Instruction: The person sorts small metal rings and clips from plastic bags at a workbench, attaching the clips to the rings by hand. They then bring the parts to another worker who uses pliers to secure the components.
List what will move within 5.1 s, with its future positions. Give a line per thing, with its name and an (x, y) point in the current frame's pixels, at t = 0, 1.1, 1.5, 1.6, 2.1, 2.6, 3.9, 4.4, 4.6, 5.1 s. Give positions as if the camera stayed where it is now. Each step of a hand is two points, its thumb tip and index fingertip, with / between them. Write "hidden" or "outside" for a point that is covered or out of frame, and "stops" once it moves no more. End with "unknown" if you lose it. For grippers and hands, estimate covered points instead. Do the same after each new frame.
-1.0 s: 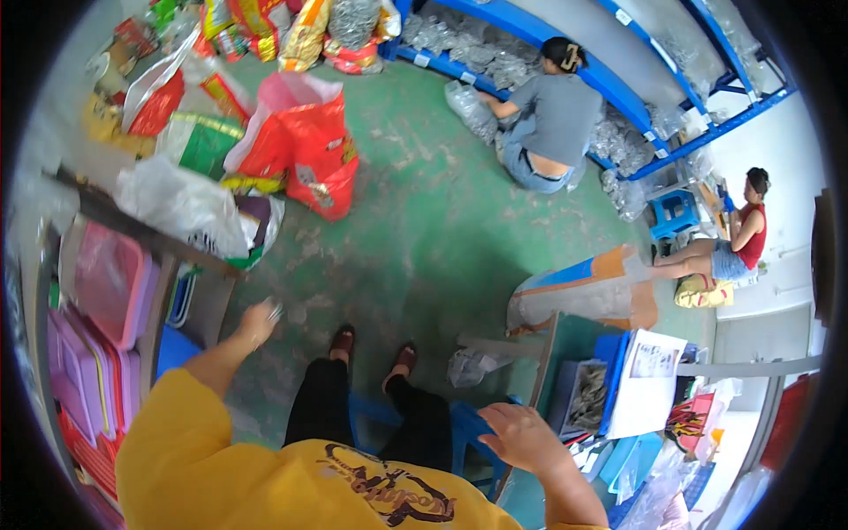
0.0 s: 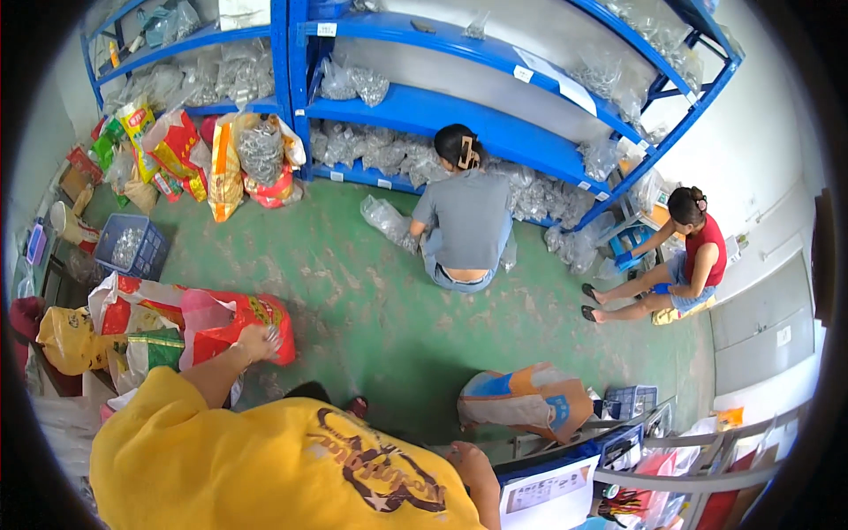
bunch of silver open metal rings: (273, 339) (642, 273) (679, 253) (683, 251) (696, 250) (707, 262) (694, 250) (697, 243) (699, 248) (701, 249)
left hand: (277, 348)/(269, 350) (631, 258)/(632, 265) (669, 248)/(671, 254) (674, 247)/(676, 252) (691, 249)/(693, 252) (701, 263)/(702, 265) (690, 249)/(691, 252) (693, 247)/(695, 249) (694, 250)/(696, 251) (698, 254)/(700, 254)
right hand: (449, 454)/(456, 447) (648, 313)/(655, 314) (677, 261)/(682, 255) (681, 258)/(686, 251) (692, 257)/(697, 250) (704, 271)/(708, 263) (697, 267)/(700, 258) (695, 257)/(698, 247) (695, 260)/(698, 250) (698, 263)/(701, 253)

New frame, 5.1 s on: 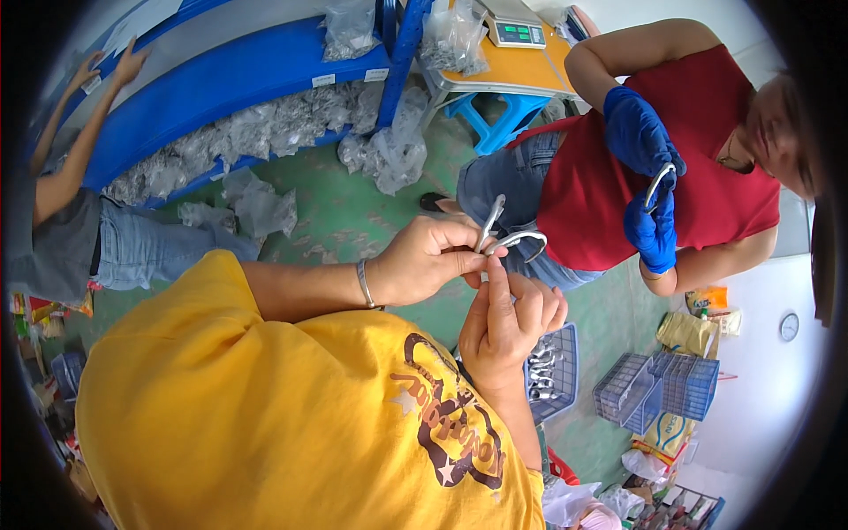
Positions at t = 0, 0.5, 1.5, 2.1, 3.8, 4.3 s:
bunch of silver open metal rings: (506, 233) (516, 243) (536, 260) (552, 272) stops
left hand: (486, 258)/(501, 253) (493, 266)/(508, 263) (508, 275)/(524, 273) (527, 291)/(541, 286) (528, 278)/(545, 273) (528, 285)/(543, 281)
right hand: (487, 289)/(496, 259) (491, 300)/(501, 268) (505, 309)/(518, 278) (524, 321)/(536, 294) (535, 311)/(548, 301) (532, 313)/(540, 303)

